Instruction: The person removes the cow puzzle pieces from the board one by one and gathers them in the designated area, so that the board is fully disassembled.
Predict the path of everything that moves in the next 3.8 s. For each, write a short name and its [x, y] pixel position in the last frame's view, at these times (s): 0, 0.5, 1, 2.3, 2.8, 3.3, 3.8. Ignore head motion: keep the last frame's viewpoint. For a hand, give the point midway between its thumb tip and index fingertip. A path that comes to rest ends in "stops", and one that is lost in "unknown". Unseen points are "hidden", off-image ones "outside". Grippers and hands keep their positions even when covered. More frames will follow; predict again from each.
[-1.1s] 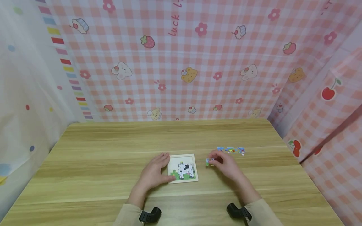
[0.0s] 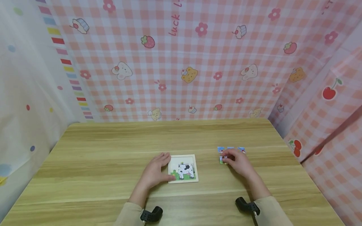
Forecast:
right hand: [219, 156] [220, 156] [220, 156] [191, 162] [187, 162] [184, 161] [181, 163]

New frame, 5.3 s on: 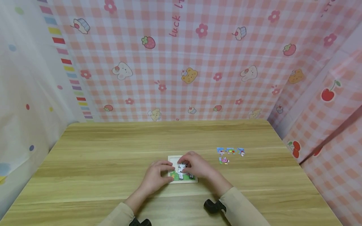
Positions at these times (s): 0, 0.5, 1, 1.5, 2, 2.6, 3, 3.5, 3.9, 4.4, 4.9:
white cow-body puzzle piece: [182, 168] [181, 167] [180, 167] [191, 166] [214, 162] [232, 162] stops
right hand: [179, 165] [179, 165] [178, 163] [189, 160] [211, 157] [228, 156] [231, 156] [230, 155] [230, 155] [228, 153] [212, 155]

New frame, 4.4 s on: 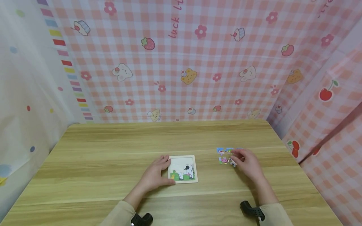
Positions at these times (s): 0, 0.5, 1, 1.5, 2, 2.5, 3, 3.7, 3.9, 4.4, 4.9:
right hand: [227, 153] [211, 155] [196, 160] [186, 165] [185, 167] [186, 166] [186, 166] [186, 164] [186, 164] [187, 165] [192, 162]

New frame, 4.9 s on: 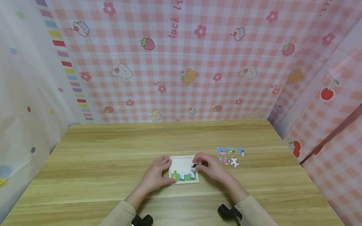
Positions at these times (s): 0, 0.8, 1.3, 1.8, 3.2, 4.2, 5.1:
black-spotted cow-rump puzzle piece: [196, 166] [227, 163] [240, 161] [245, 161] stops
right hand: [193, 163] [222, 159] [234, 156] [240, 156] [237, 153] [194, 165] [176, 172]

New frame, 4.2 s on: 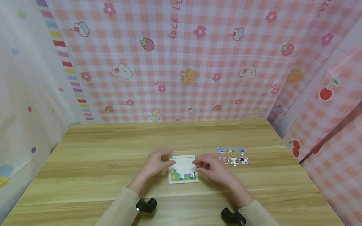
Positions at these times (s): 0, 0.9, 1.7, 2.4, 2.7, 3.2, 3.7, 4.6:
green grass corner puzzle piece: [175, 176] [175, 176] [176, 177] [176, 177] [176, 176] [176, 176] [176, 176] [195, 173]
right hand: [193, 164] [176, 171] [176, 174] [176, 173] [175, 173] [174, 173] [174, 171] [192, 167]

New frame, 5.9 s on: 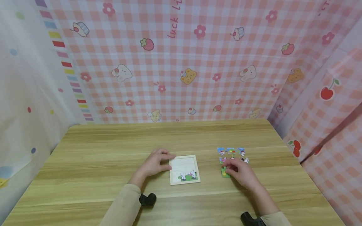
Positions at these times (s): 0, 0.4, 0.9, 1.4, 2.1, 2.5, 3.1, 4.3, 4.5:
right hand: [221, 166] [222, 166] [221, 164] [200, 166] [184, 172] stops

